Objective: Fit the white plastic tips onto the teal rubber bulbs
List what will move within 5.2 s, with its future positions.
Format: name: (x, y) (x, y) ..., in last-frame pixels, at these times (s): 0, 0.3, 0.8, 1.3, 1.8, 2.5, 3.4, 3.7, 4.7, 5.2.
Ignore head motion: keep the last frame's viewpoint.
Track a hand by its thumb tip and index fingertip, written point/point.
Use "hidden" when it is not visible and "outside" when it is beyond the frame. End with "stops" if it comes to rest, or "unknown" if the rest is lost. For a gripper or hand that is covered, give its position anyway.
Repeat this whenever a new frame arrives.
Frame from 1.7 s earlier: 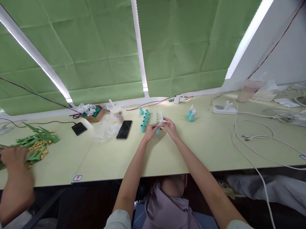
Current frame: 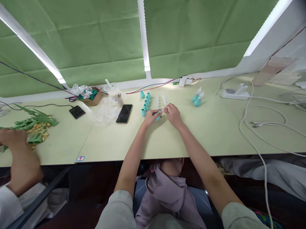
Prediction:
teal rubber bulb: (158, 117) (154, 113) (147, 107) (148, 108) (149, 108) (158, 112) (154, 112) (138, 102) (140, 98) (139, 99)
small white plastic tip: (164, 109) hidden hidden hidden hidden (165, 107) (171, 107) (172, 106) (169, 105) (164, 108)
translucent white plastic nozzle: (161, 112) (158, 109) (151, 101) (152, 102) (153, 102) (162, 109) (157, 108) (138, 99) hidden hidden
left hand: (162, 112)/(163, 110) (159, 109)/(160, 110) (150, 104)/(151, 102) (152, 105)/(152, 102) (152, 105)/(152, 103) (162, 112)/(162, 107) (158, 109)/(157, 108) (140, 99)/(140, 98) (141, 95)/(136, 90) (161, 111)/(165, 110)
right hand: (164, 110)/(163, 111) (175, 104)/(172, 105) (165, 107)/(163, 110) (164, 108)/(164, 111) (164, 109)/(163, 110) (163, 109)/(162, 107) (169, 106)/(169, 104) (172, 104)/(171, 101) (168, 104)/(169, 103) (165, 109)/(165, 108)

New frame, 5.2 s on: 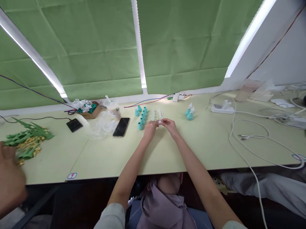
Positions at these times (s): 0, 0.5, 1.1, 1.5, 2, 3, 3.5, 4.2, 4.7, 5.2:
teal rubber bulb: (137, 113) (137, 113) (137, 113) (137, 113) (137, 113) (137, 113) (137, 113) (137, 113) (137, 113) (152, 116)
small white plastic tip: (160, 122) (158, 123) (160, 123) (162, 121) (167, 120) (165, 120) (164, 126) stops
left hand: (157, 124)/(161, 124) (157, 124)/(160, 124) (158, 124)/(161, 125) (158, 125)/(160, 124) (153, 123)/(157, 121) (159, 124)/(158, 125) (161, 126)/(160, 126) (139, 117)/(139, 114) (138, 112)/(135, 111) (153, 117)/(152, 114)
right hand: (161, 122)/(161, 122) (160, 123)/(158, 121) (160, 122)/(161, 121) (165, 120)/(166, 118) (169, 121)/(167, 120) (167, 122)/(163, 119) (161, 127)/(160, 125) (166, 126)/(166, 125) (171, 119)/(170, 120) (165, 120)/(164, 115)

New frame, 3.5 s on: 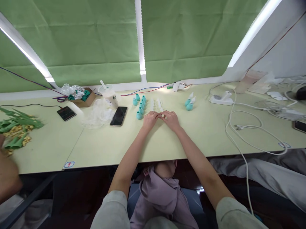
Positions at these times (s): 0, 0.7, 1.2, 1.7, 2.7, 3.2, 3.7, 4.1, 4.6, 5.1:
teal rubber bulb: (135, 102) (135, 102) (134, 102) (151, 105) (153, 122) (136, 111) (130, 102) (133, 103) (135, 100) (135, 101)
translucent white plastic nozzle: hidden hidden hidden (155, 104) (157, 119) (155, 119) (154, 121) stops
left hand: (160, 116)/(159, 116) (137, 106)/(137, 103) (135, 102)/(133, 100) (152, 106)/(151, 104) (157, 122)/(154, 129) (140, 109)/(138, 109) (133, 100)/(130, 100) (136, 101)/(134, 100) (136, 100)/(135, 99) (133, 98)/(131, 95)
right hand: (161, 117)/(159, 115) (165, 116)/(165, 115) (170, 109)/(169, 110) (165, 110)/(164, 105) (159, 118)/(157, 116) (154, 121)/(155, 117) (154, 122)/(154, 119) (153, 120)/(154, 117) (165, 109)/(164, 109) (188, 104)/(196, 99)

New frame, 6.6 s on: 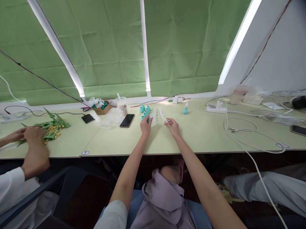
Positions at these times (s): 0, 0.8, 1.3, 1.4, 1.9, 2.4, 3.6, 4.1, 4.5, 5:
teal rubber bulb: (148, 119) (139, 113) stops
small white plastic tip: (166, 122) (165, 120) (164, 121) (164, 119) (158, 113) (158, 114) (167, 111) (168, 117) (166, 119) (165, 119)
left hand: (151, 118)/(150, 116) (139, 110)/(138, 109) (139, 109)/(135, 104) (145, 109)/(143, 104) (157, 115)/(159, 112) (158, 115)/(158, 113) (160, 115)/(161, 113) (158, 115)/(158, 114) (158, 115)/(159, 115) (160, 116)/(160, 117)
right hand: (165, 122)/(166, 120) (164, 120)/(163, 120) (163, 120)/(162, 120) (164, 118)/(163, 118) (158, 114)/(159, 114) (160, 113)/(159, 114) (167, 112)/(168, 111) (170, 118)/(167, 117) (167, 119)/(167, 116) (166, 116)/(166, 111)

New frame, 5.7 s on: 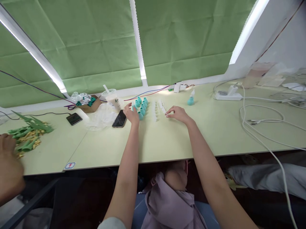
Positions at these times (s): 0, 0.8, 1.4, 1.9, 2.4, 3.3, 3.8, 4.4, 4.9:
teal rubber bulb: (133, 109) (134, 108) (131, 102) (157, 111) (158, 113) (156, 112) (157, 113) (151, 109) (143, 106)
translucent white plastic nozzle: hidden hidden (130, 97) (159, 105) (160, 107) (159, 107) (160, 107) (154, 104) (145, 100)
left hand: (134, 108)/(132, 104) (135, 111)/(130, 107) (135, 100)/(131, 100) (158, 110)/(158, 109) (159, 113)/(159, 110) (158, 112)/(158, 109) (159, 113)/(159, 111) (153, 109)/(152, 107) (145, 105)/(144, 104)
right hand: (167, 116)/(166, 116) (169, 118)/(168, 118) (166, 106)/(165, 104) (163, 106)/(161, 106) (164, 107)/(162, 109) (163, 108)/(160, 107) (164, 108)/(162, 109) (174, 103)/(170, 103) (163, 112)/(161, 113)

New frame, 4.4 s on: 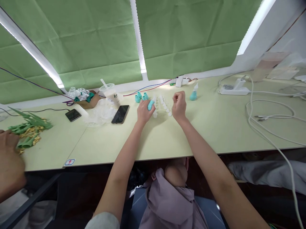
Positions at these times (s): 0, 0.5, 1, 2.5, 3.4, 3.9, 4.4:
teal rubber bulb: (151, 105) (143, 101) (145, 103) (152, 105) (146, 104) (129, 101) (129, 105)
translucent white plastic nozzle: (154, 99) (144, 95) (147, 97) (157, 100) (167, 91) (156, 116) (157, 118)
left hand: (153, 104)/(152, 103) (145, 100)/(144, 99) (148, 102)/(146, 100) (158, 109)/(153, 100) (148, 102)/(146, 105) (130, 99)/(128, 99) (129, 100)/(127, 101)
right hand: (175, 98)/(171, 98) (163, 107)/(162, 109) (161, 109)/(161, 110) (155, 100)/(155, 100) (163, 94)/(163, 90) (156, 120)/(154, 117) (157, 120)/(155, 117)

